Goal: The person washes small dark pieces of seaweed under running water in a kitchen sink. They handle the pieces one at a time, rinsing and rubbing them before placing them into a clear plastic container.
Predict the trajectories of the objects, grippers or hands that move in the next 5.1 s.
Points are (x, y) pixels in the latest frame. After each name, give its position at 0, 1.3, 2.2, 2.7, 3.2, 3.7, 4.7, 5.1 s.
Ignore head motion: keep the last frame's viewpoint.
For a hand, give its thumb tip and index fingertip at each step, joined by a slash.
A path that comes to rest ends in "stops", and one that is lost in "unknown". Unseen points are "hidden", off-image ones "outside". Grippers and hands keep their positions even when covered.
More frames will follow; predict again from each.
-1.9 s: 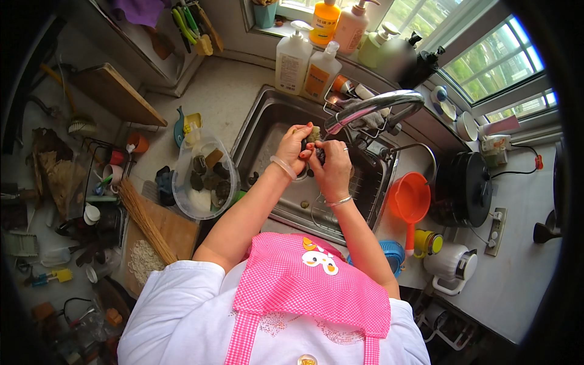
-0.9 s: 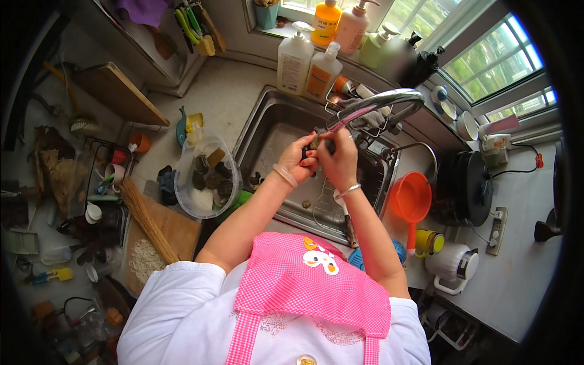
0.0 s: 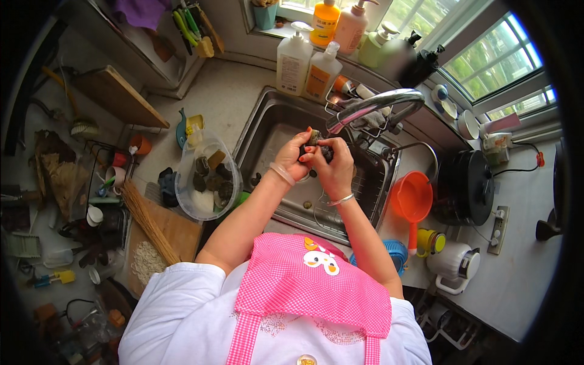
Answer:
handful of small dark and olive pieces: (310, 143) (313, 143) (313, 141) (311, 149) (322, 150) (314, 145) (214, 153) (216, 151)
dark steel wool scrubber: (326, 152) (337, 146) (336, 143) (326, 154) (344, 140) (337, 148) (348, 161) (340, 161)
left hand: (308, 131)/(311, 131) (310, 130)/(312, 132) (324, 144)/(323, 140) (311, 134)/(317, 140) (323, 132)/(330, 146) (319, 142)/(319, 149) (226, 150)/(220, 151) (228, 148)/(224, 142)
right hand: (322, 144)/(328, 142) (328, 141)/(333, 141) (330, 140)/(335, 137) (323, 147)/(326, 143) (336, 135)/(335, 134) (327, 146)/(327, 140) (343, 157)/(341, 153) (334, 159)/(332, 155)

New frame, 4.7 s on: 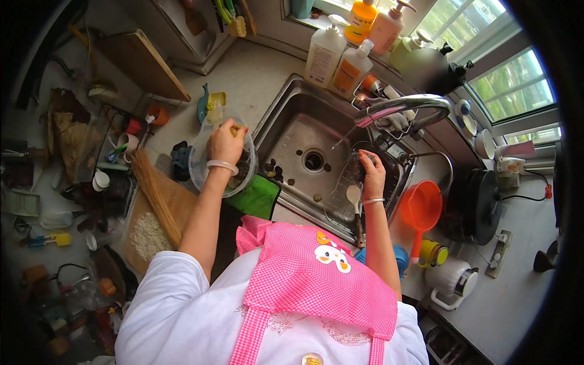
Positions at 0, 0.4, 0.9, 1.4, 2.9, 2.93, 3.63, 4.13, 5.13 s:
handful of small dark and olive pieces: (234, 131) (236, 130) (334, 135) (334, 139) (337, 136) (337, 132) (333, 133) (328, 135) (330, 137)
dark steel wool scrubber: (366, 160) (358, 158) (360, 131) (352, 135) (364, 129) (366, 132) (362, 131) (348, 140) (353, 137)
left hand: (247, 130)/(240, 130) (248, 129)/(245, 123) (337, 126)/(341, 131) (338, 122)/(338, 125) (342, 128)/(345, 126) (341, 127)/(344, 125) (342, 129)/(345, 127) (336, 127)/(338, 127) (334, 125)/(340, 125)
right hand: (361, 155)/(360, 150) (353, 155)/(352, 151) (346, 127)/(349, 124) (345, 132)/(350, 132) (355, 126)/(357, 124) (355, 127)/(357, 125) (352, 127)/(356, 125) (344, 134)/(348, 132) (346, 131)/(350, 132)

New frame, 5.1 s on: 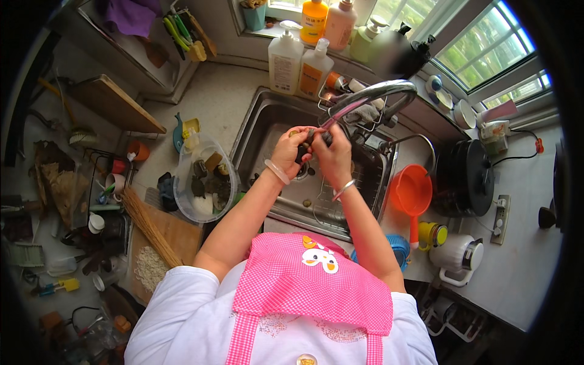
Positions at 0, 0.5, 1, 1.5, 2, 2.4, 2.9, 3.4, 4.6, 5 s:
dark steel wool scrubber: (326, 139) (326, 139) (338, 129) (325, 146) (327, 140) (334, 139) (334, 135) (335, 142) (325, 147) (320, 149)
right hand: (318, 134)/(322, 134) (320, 134)/(324, 132) (328, 124)/(332, 123) (317, 142)/(323, 140) (322, 138)/(324, 132) (323, 135)/(328, 134) (324, 134)/(330, 132) (327, 135)/(331, 134) (318, 148)/(319, 137) (316, 149)/(318, 140)

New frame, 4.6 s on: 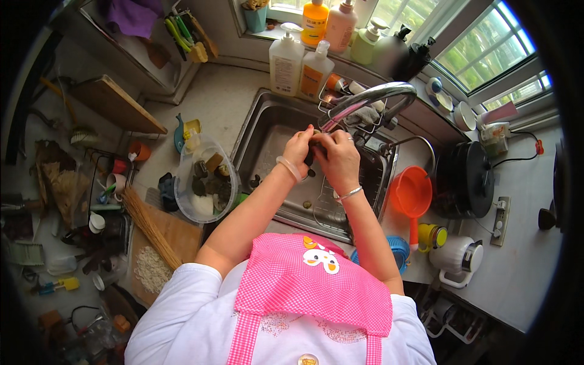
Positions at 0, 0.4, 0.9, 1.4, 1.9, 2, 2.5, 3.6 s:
dark steel wool scrubber: (324, 149) (319, 151) (330, 148) (321, 148) (332, 139) (334, 136) (328, 144) (335, 138)
left hand: (309, 126)/(314, 130) (306, 130)/(315, 134) (302, 132)/(311, 139) (305, 137)/(311, 139) (310, 138)/(312, 135) (311, 140)/(313, 135) (309, 139)/(312, 138) (310, 133)/(316, 130)
right hand: (317, 149)/(318, 138) (315, 151)/(317, 141) (321, 152)/(325, 144) (316, 145)/(323, 143) (322, 138)/(327, 136) (323, 137)/(327, 133) (320, 141)/(323, 138) (323, 136)/(329, 135)

